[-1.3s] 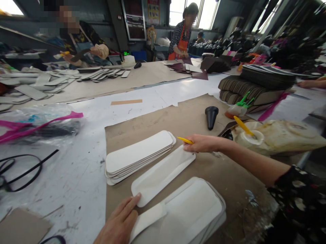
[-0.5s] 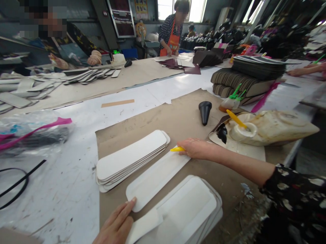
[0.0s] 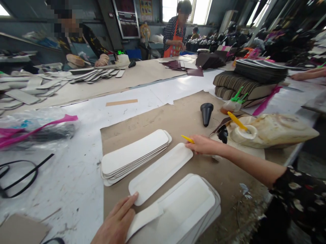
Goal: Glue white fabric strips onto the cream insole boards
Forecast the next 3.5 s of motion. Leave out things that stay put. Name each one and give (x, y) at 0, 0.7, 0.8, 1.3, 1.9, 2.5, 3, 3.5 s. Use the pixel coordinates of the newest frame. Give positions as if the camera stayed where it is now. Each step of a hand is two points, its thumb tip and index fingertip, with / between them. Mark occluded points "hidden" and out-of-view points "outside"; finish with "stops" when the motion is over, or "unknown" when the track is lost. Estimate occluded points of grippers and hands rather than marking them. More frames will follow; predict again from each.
yellow-handled glue brush: (191, 140) (214, 152) (217, 160) (259, 225) (270, 242) outside (228, 195) (204, 152)
bundle of white fabric strips: (143, 218) outside outside outside hidden outside outside outside
cream insole board: (160, 174) (162, 154) (160, 160) (168, 186) (159, 210) (180, 196) (180, 191) (188, 186)
left hand: (122, 225)/(136, 221) (71, 241)/(80, 225) outside/(83, 233) outside outside outside outside outside
right hand: (187, 145)/(190, 149) (187, 149)/(198, 150) (189, 159)/(200, 157) (227, 238)/(236, 219) outside/(233, 236) (232, 239)/(240, 231) (208, 203)/(222, 202) (195, 156)/(201, 158)

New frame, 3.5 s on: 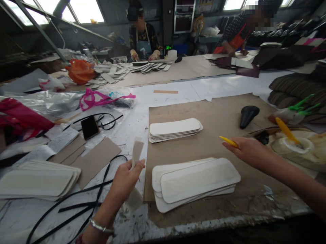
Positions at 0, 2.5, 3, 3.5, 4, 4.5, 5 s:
yellow-handled glue brush: (233, 144) (307, 129) (307, 131) (253, 137) (176, 130) (190, 128) (211, 124)
bundle of white fabric strips: (135, 166) hidden hidden (152, 139) stops
right hand: (222, 143)/(228, 148) (321, 130)/(318, 141) outside (245, 136)/(245, 137) (169, 128)/(173, 132) (183, 126)/(187, 128) (204, 125)/(203, 127)

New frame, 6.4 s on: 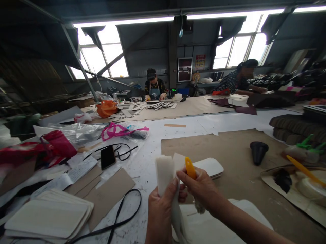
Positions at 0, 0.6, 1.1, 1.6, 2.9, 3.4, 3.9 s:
yellow-handled glue brush: (193, 179) (198, 161) (180, 162) (179, 163) (212, 159) (218, 158) (225, 154)
bundle of white fabric strips: (168, 186) (182, 207) (177, 194) (177, 195) hidden hidden (176, 195)
cream insole board: (204, 168) (204, 168) (204, 168) (204, 168) (204, 168) (204, 168) (193, 168)
white fabric strip: (179, 166) (206, 175) (193, 171) (194, 172) (190, 175) (191, 174) (193, 172)
left hand: (178, 178)/(180, 184) (173, 210)/(179, 213) (168, 189)/(177, 189) (168, 189)/(176, 190) unknown
right hand: (178, 169)/(182, 177) (193, 168)/(200, 172) (178, 168)/(185, 168) (179, 170)/(184, 171) (211, 163)/(212, 163) (215, 160)/(219, 161) (217, 156)/(222, 162)

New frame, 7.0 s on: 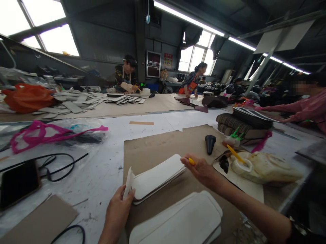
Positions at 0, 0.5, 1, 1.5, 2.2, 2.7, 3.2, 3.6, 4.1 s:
yellow-handled glue brush: (191, 161) (185, 163) (187, 165) (186, 166) (151, 177) (189, 162) (208, 162) (220, 183) (230, 193)
bundle of white fabric strips: (128, 185) (128, 187) (128, 188) (124, 196) (123, 203) (128, 197) (120, 195) outside outside
cream insole board: (158, 176) (158, 176) (158, 176) (158, 176) (158, 176) (158, 176) (158, 177) (171, 205) (180, 224)
right hand: (182, 158)/(183, 166) (184, 166)/(188, 168) (184, 167)/(185, 170) (183, 166)/(185, 171) (148, 165)/(147, 176) (180, 161)/(182, 165) (201, 153)/(197, 162) (207, 183)/(217, 194) (218, 194)/(224, 199)

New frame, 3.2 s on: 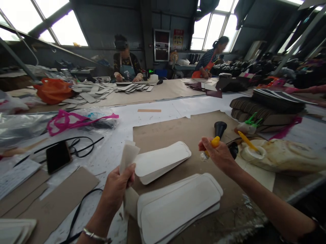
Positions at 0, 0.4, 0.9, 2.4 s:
yellow-handled glue brush: (211, 146) (223, 166) (232, 177) (195, 204)
bundle of white fabric strips: (127, 169) (123, 210) (125, 236) hidden
cream insole board: (162, 159) (174, 182) (184, 199) (184, 199)
left hand: (137, 164)/(131, 179) (135, 202)/(124, 234) (136, 220)/(132, 221) unknown
right hand: (204, 138)/(200, 147) (209, 166)/(218, 177) (219, 176)/(226, 182) (180, 211)/(194, 214)

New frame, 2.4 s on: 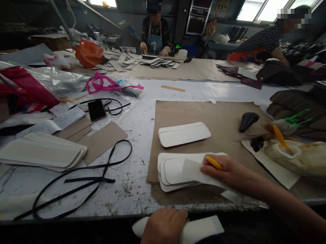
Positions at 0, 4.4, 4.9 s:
bundle of white fabric strips: hidden (160, 132) (155, 139)

